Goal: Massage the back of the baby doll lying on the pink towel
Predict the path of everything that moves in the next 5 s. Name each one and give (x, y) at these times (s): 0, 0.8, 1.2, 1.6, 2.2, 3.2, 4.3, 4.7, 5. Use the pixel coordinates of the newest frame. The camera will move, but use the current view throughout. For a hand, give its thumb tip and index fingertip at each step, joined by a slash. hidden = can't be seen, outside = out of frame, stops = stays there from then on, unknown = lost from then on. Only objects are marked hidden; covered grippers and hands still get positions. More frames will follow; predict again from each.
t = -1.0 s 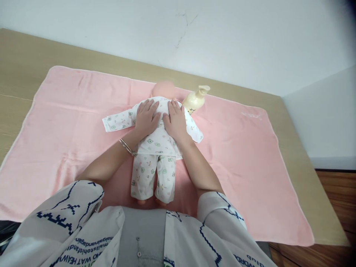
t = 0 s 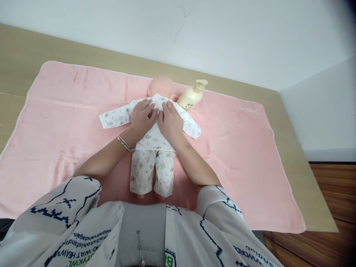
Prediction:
right hand: (161, 111)/(163, 102) (161, 112)/(163, 103) (161, 112)/(163, 101) (160, 109)/(164, 97) (159, 114)/(163, 103) (140, 220)/(148, 224) (142, 227)/(150, 229) (142, 225)/(147, 229) (144, 219)/(150, 222)

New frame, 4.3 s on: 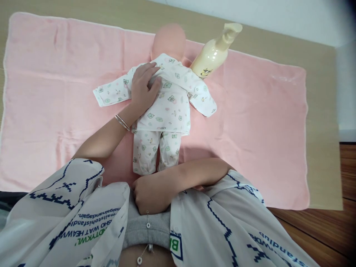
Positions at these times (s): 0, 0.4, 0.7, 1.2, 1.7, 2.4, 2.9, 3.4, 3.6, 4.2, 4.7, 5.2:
baby doll in white patterned pajamas: (163, 105) (163, 104) (163, 104) (163, 104) (163, 104) (162, 105) (159, 111) (158, 114) (158, 111) (158, 111) (158, 113) (159, 114)
left hand: (161, 78)/(160, 68) (161, 78)/(162, 69) (162, 78)/(159, 68) (162, 78)/(160, 69) (160, 78)/(161, 69) (161, 76)/(160, 69) (158, 76)/(158, 70) (155, 76)/(158, 70) (154, 76)/(158, 68) (155, 75)/(158, 68) (151, 76)/(157, 69) outside/(215, 23)
right hand: (144, 206)/(152, 208) (144, 205)/(150, 207) (146, 199)/(152, 201) (147, 182)/(144, 194) (147, 181)/(143, 197) (147, 187)/(142, 201) (161, 92)/(154, 79) (161, 85)/(162, 72) (162, 85)/(162, 71) (162, 85)/(163, 71) (162, 86)/(162, 73) (221, 33)/outside

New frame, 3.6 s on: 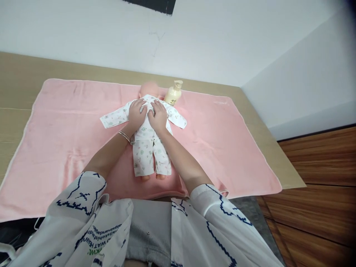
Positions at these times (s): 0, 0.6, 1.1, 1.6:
left hand: (146, 106)/(147, 103) (146, 106)/(147, 102) (144, 107)/(146, 103) (158, 75)/(172, 83)
right hand: (151, 111)/(150, 104) (151, 111)/(150, 104) (151, 111)/(150, 105) (176, 86)/(175, 75)

